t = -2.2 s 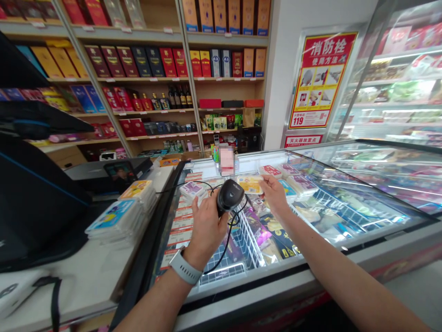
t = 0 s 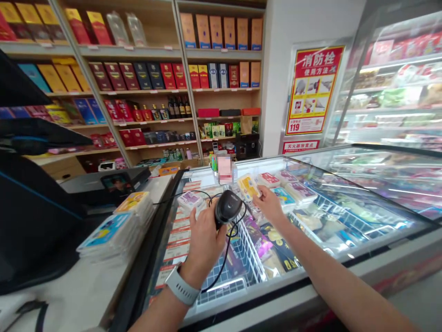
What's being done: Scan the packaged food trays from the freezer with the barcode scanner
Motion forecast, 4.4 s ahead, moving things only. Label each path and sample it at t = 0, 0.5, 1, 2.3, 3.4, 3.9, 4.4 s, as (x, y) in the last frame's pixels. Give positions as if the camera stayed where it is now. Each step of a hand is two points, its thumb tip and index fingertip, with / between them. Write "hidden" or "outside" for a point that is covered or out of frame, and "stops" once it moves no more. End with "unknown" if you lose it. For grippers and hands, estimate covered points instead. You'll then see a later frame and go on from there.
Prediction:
yellow-label food tray: (249, 187) (244, 190) (242, 192) (282, 194) stops
right hand: (253, 197)/(252, 190) (252, 198)/(252, 193) (251, 198)/(250, 194) (291, 202)/(286, 198) unknown

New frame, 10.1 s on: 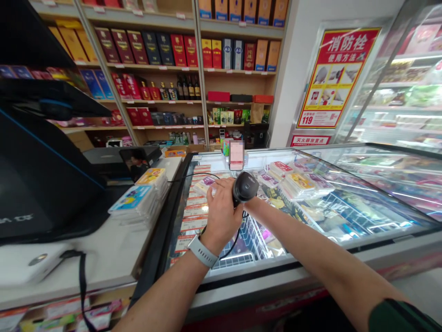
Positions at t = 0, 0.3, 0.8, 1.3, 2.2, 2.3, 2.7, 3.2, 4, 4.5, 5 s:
purple-label food tray: (207, 184) (223, 179) (255, 170) (258, 174) (257, 176) (258, 176) (258, 176) (258, 175) (265, 175) (263, 178) (268, 174)
yellow-label food tray: hidden (206, 184) (206, 184) (206, 184) (206, 184) (206, 184) (206, 184) (206, 184) (206, 184) (206, 184) (222, 181)

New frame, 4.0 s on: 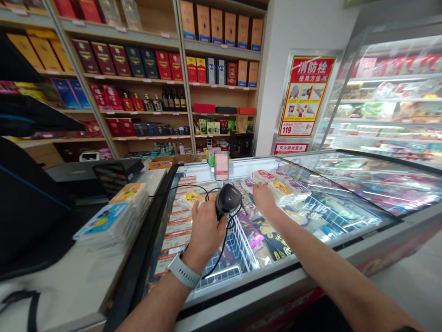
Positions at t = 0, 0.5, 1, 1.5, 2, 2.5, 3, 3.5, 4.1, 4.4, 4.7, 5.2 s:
yellow-label food tray: (191, 196) (191, 196) (207, 192) (223, 188) (241, 184) stops
right hand: (259, 192)/(255, 190) (248, 195)/(244, 192) unknown

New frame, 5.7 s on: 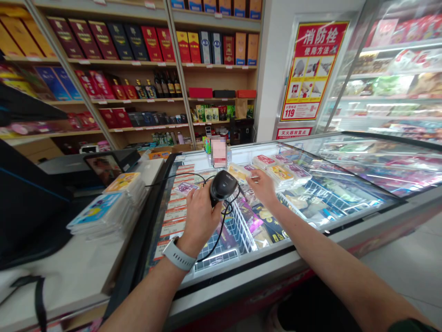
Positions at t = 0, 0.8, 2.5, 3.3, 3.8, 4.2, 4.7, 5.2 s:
yellow-label food tray: (239, 172) (251, 169) stops
purple-label food tray: (185, 188) (185, 188) (209, 174) (239, 172) stops
right hand: (248, 177)/(248, 174) (257, 174)/(253, 174) (219, 172)/(218, 176) (249, 171)/(243, 177) stops

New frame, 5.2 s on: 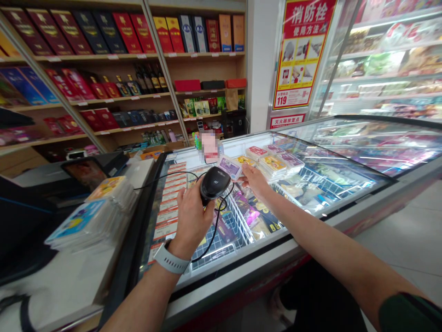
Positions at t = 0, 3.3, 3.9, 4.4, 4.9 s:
black handheld barcode scanner: (215, 184) (197, 175) (197, 175) (201, 176) (206, 179)
purple-label food tray: (230, 167) (237, 160) stops
left hand: (211, 198)/(207, 178) (197, 194)/(188, 174) (196, 194)/(188, 173) (199, 195)/(190, 173) (204, 196)/(196, 176)

